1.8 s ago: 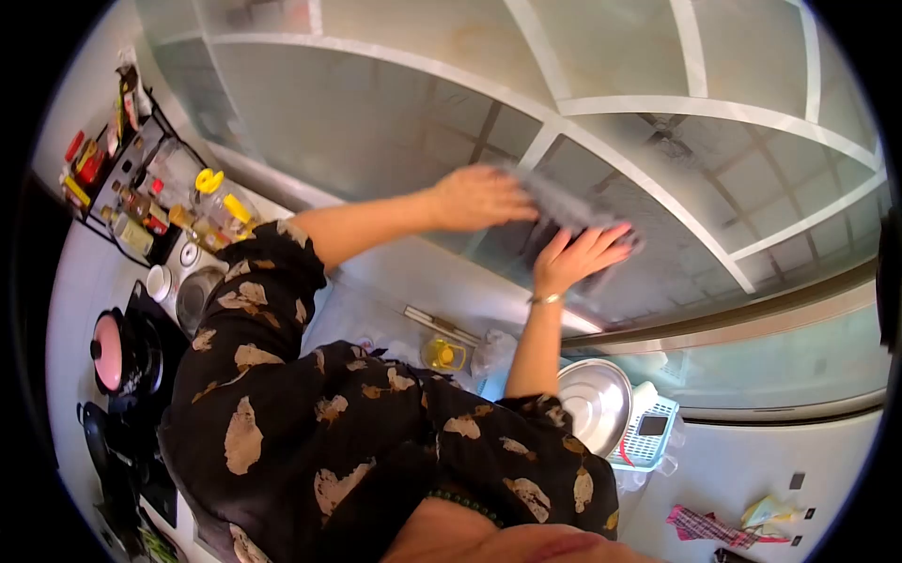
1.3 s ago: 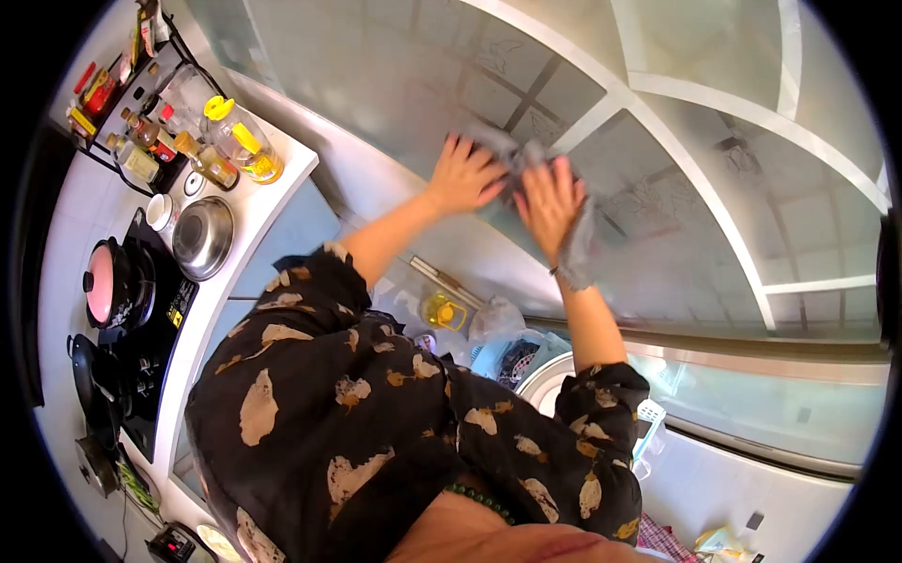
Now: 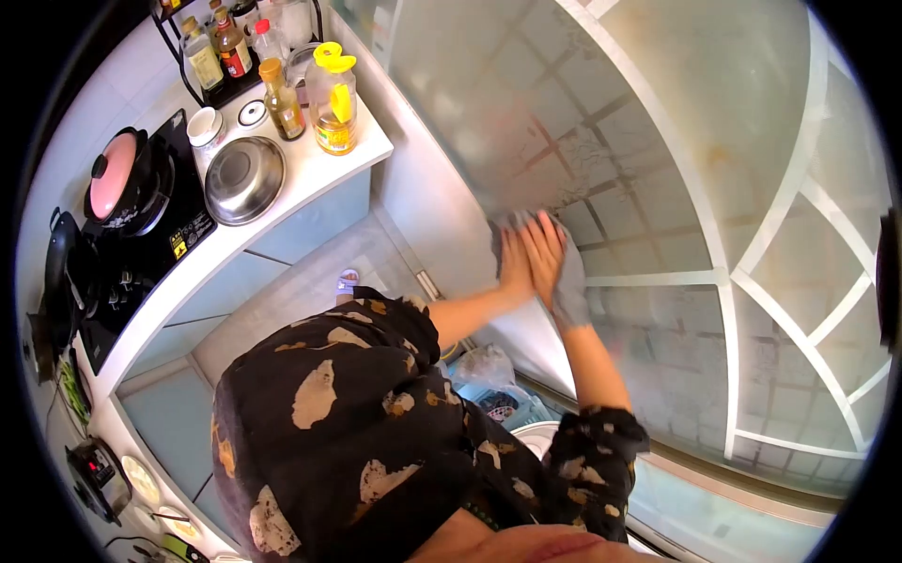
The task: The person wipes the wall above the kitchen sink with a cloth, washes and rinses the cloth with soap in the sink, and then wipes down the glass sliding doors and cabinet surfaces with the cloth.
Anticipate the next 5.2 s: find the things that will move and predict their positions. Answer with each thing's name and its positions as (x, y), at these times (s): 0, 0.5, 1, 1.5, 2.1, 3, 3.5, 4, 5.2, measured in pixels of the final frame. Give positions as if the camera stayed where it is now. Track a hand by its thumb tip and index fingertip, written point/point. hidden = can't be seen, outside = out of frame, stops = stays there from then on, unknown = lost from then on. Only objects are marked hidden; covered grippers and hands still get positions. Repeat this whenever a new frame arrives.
gray cleaning cloth: (547, 256) (576, 195) (427, 6) (439, 97) (544, 309) (553, 343) (476, 305) (469, 357) (494, 259)
left hand: (540, 246)/(533, 222) (566, 205)/(565, 175) (424, 20)/(403, 6) (450, 104)/(423, 83) (547, 329)/(550, 300) (546, 348)/(563, 350) (485, 292)/(493, 278) (483, 346)/(488, 341) (448, 272)/(444, 260)
right hand: (547, 241)/(545, 219) (573, 213)/(571, 185) outside (414, 80)/(405, 62) (548, 316)/(549, 297) (554, 337)/(557, 334) (486, 313)/(482, 308) (491, 351)/(478, 337) (517, 264)/(517, 258)

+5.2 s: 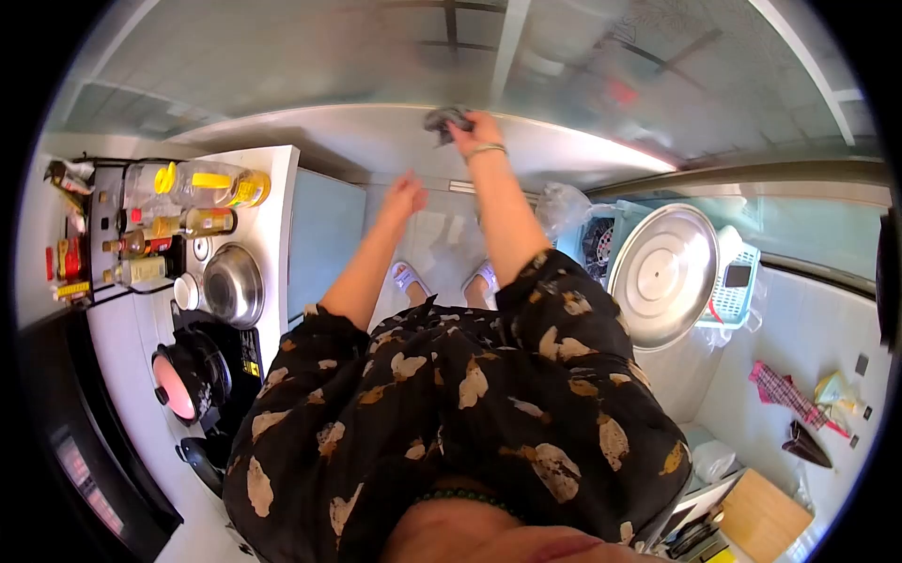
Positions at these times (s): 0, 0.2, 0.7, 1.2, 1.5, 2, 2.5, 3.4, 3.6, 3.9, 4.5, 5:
gray cleaning cloth: (447, 124) (531, 142) (562, 152) (592, 170) (510, 160) (578, 174) (489, 166) (478, 110) (398, 104) (365, 123) (365, 131) (349, 103)
left hand: (418, 177)/(413, 170) (432, 141)/(423, 133) (436, 140)/(437, 115) (435, 118)/(437, 106) (440, 120)/(440, 108) (435, 123)/(441, 116) (446, 118)/(450, 108) (382, 139)/(360, 128) (376, 144)/(357, 132) (372, 166)/(357, 155) (375, 182)/(365, 171) (392, 171)/(377, 158)
right hand: (469, 106)/(467, 103) (552, 132)/(549, 128) (565, 142)/(582, 149) (595, 164)/(614, 165) (505, 155)/(529, 152) (602, 176)/(615, 174) (518, 167)/(525, 170) (450, 102)/(441, 89) (379, 109)/(361, 101) (369, 127)/(351, 126) (371, 138)/(353, 138) (351, 107)/(321, 110)

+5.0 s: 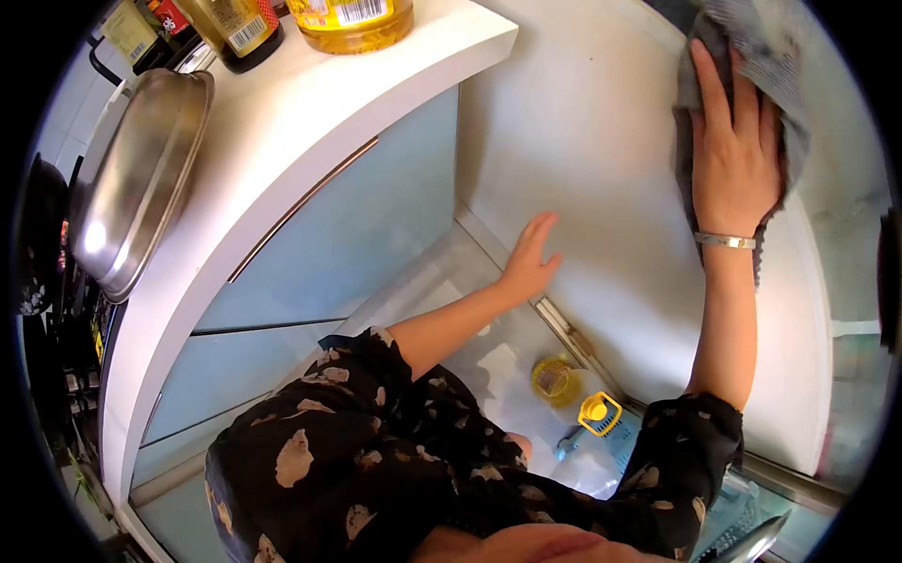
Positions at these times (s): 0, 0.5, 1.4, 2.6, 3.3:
gray cleaning cloth: (744, 113) (600, 246) (521, 295) (220, 558) outside
left hand: (559, 252)/(555, 214) (548, 325)/(557, 301) (389, 326)/(390, 309) outside/(217, 547) unknown
right hand: (709, 117)/(688, 52) (604, 268)/(597, 250) (554, 263)/(532, 267) (200, 546)/(206, 549) outside

